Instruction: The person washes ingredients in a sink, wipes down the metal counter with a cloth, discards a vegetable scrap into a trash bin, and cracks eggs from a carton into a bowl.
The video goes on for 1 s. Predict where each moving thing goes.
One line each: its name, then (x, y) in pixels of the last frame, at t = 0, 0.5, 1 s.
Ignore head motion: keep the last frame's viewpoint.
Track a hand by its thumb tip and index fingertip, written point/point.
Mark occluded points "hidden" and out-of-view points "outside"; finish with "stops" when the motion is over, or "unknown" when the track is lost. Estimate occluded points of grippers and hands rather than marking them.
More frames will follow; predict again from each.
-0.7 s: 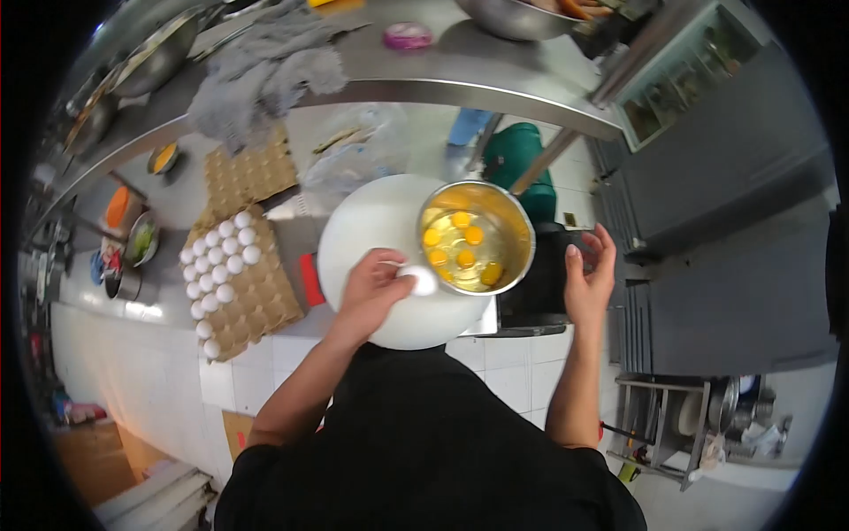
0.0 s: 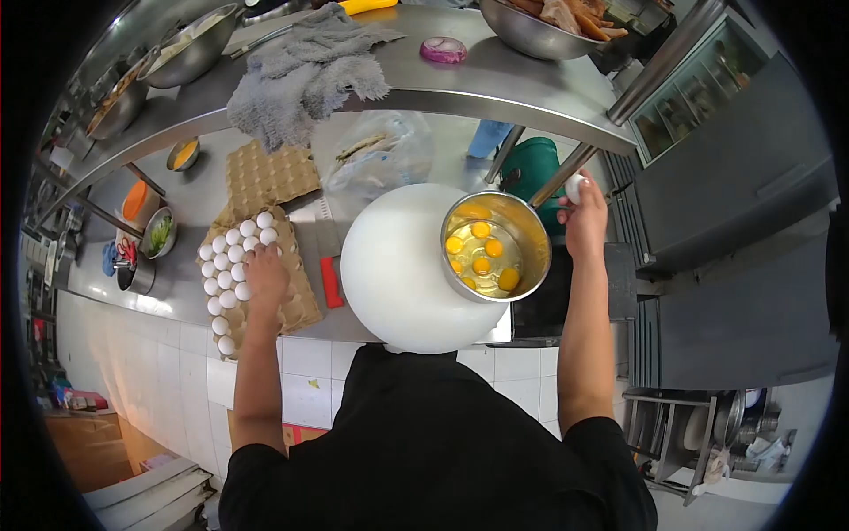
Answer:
white egg: (576, 189) (508, 219) (558, 275)
white egg: (280, 241) (280, 236) (424, 260)
left hand: (277, 264)/(271, 246) (284, 247)/(272, 232) (420, 279)/(411, 253)
right hand: (584, 182)/(578, 170) (495, 222)/(506, 208) (576, 259)/(600, 236)

